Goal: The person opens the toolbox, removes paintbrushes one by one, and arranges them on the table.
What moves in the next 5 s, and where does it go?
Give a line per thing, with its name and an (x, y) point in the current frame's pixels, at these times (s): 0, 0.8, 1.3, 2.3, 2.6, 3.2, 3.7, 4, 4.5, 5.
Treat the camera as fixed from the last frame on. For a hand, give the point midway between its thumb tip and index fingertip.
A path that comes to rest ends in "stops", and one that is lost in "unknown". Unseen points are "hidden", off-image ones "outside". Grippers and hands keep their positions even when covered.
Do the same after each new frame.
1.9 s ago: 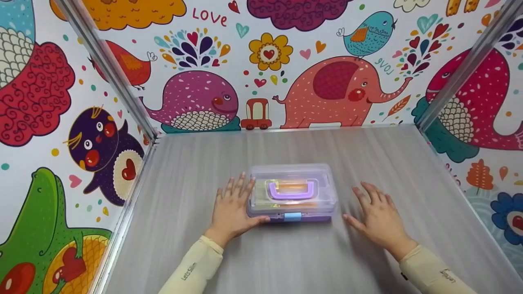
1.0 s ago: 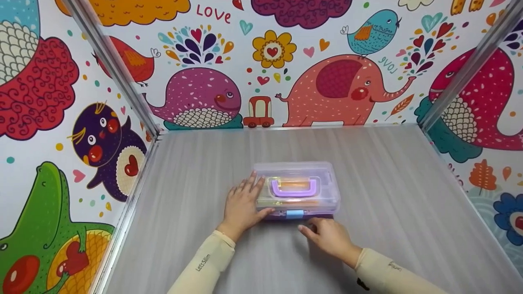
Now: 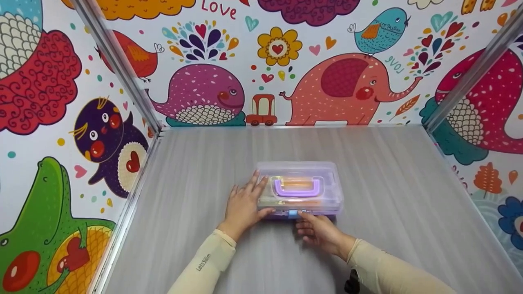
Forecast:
left hand: (270, 197) (270, 197) (270, 197) (270, 197) (270, 197) (270, 197) (269, 197) (270, 197) (269, 192) (264, 178)
right hand: (297, 220) (298, 220) (297, 220) (298, 224) (299, 228) (331, 229) (333, 196) (331, 196) (331, 193) (335, 190)

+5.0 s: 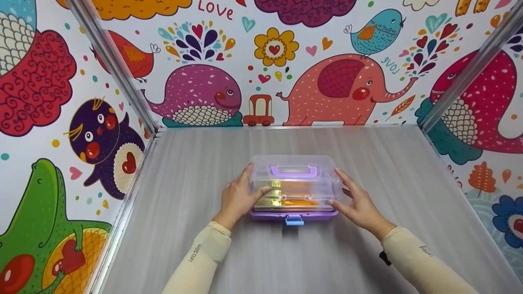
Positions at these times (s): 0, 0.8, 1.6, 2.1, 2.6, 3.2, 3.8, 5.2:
purple toolbox with clear lid: (294, 190) (293, 191) (294, 189) (293, 188) (294, 184) (294, 183) (294, 180) (293, 176)
left hand: (261, 179) (254, 197) (254, 204) stops
right hand: (332, 190) (335, 190) (335, 184) (335, 171) (335, 159) (335, 155) (338, 151) (331, 151)

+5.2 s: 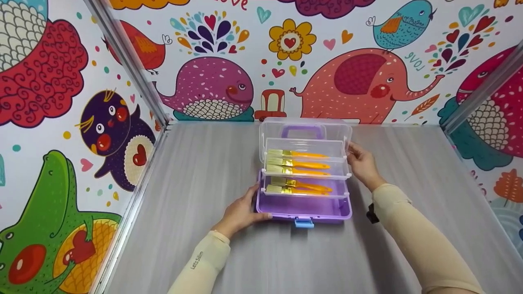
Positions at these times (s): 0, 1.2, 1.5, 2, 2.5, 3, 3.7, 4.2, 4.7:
right hand: (345, 151) (340, 153) (340, 154) (336, 156) (336, 159) (337, 160) (351, 160) (333, 161) (309, 173)

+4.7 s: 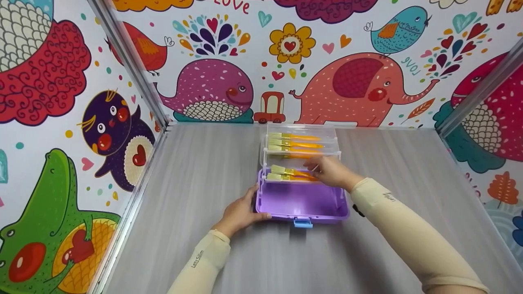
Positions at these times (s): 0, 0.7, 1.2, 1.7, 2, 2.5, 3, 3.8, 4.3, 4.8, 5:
orange-handled paintbrush: (297, 173) (299, 173) (298, 172) (299, 168) (301, 167) (304, 164) (312, 161) (356, 167) (368, 179) (363, 194) (360, 196)
right hand: (308, 173) (303, 176) (302, 177) (304, 175) (306, 173) (310, 171) (320, 169) (358, 176) (371, 187) (366, 202) (362, 203)

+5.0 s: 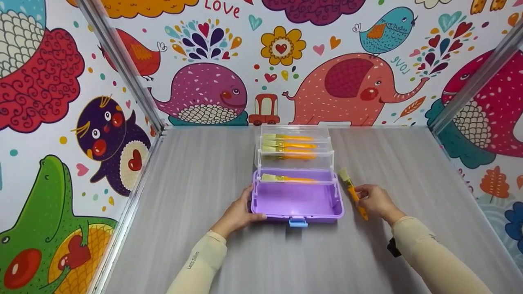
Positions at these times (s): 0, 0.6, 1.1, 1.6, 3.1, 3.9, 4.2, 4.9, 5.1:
orange-handled paintbrush: (354, 194) (347, 195) (345, 194) (347, 194) (338, 197) stops
right hand: (357, 201) (350, 201) (349, 202) (350, 203) (341, 171) (307, 174) (302, 176) (298, 180) (299, 181)

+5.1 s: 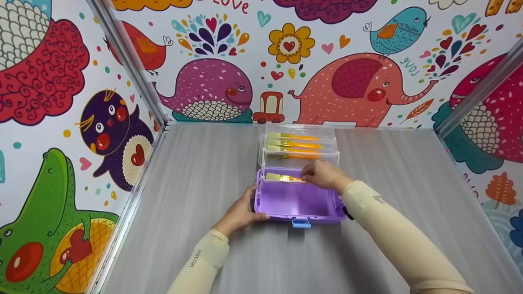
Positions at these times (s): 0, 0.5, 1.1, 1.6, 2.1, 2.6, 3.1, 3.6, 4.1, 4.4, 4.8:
orange-handled paintbrush: (294, 179) (294, 179) (294, 179) (295, 178) (297, 168) (308, 161) (337, 158) (362, 186) (363, 194) stops
right hand: (303, 182) (302, 182) (300, 183) (301, 183) (304, 175) (316, 169) (341, 167) (365, 192) (366, 201) stops

